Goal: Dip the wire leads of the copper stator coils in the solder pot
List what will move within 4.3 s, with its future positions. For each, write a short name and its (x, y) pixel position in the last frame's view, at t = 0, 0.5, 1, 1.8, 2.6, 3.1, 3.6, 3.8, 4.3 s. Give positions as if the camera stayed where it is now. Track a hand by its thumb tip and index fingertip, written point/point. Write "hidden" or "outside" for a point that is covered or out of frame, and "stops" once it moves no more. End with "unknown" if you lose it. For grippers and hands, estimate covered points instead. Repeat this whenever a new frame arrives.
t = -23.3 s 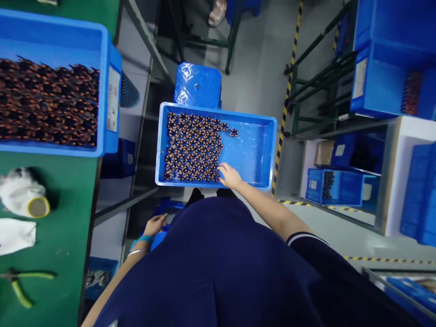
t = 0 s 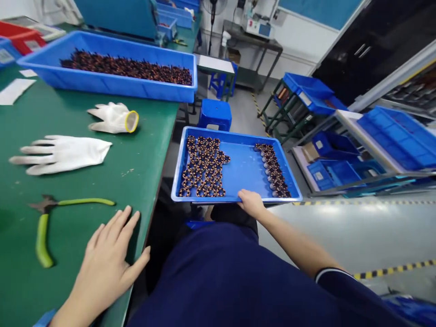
bunch of copper stator coils: (202, 185) (202, 185) (202, 185) (206, 179) (204, 179) (205, 180) (208, 178) (209, 176) (208, 156)
left hand: (146, 242)/(141, 211) (199, 194)/(192, 180) (199, 194)/(192, 178) (199, 190)/(198, 173) (200, 188)/(199, 175) (198, 188)/(199, 177) (202, 185)/(201, 176) (204, 184)/(201, 175) (202, 167)/(196, 151)
right hand: (238, 201)/(239, 199) (219, 197)/(215, 180) (216, 194)/(210, 181) (222, 188)/(208, 182) (220, 188)/(213, 188) (220, 188)/(212, 189) (222, 185)/(216, 187) (221, 185)/(218, 186) (218, 167)/(216, 168)

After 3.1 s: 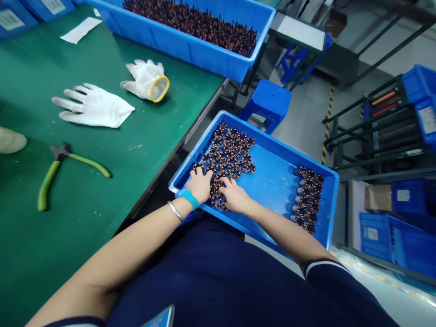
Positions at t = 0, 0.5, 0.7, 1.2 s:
bunch of copper stator coils: (214, 183) (218, 182) (220, 181) (223, 165)
left hand: (204, 187)/(211, 174) (210, 186)/(214, 174) (212, 187)/(214, 173) (213, 172)/(214, 150)
right hand: (228, 198)/(220, 194) (231, 196)/(224, 193) (230, 196)/(227, 193) (233, 180)/(230, 179)

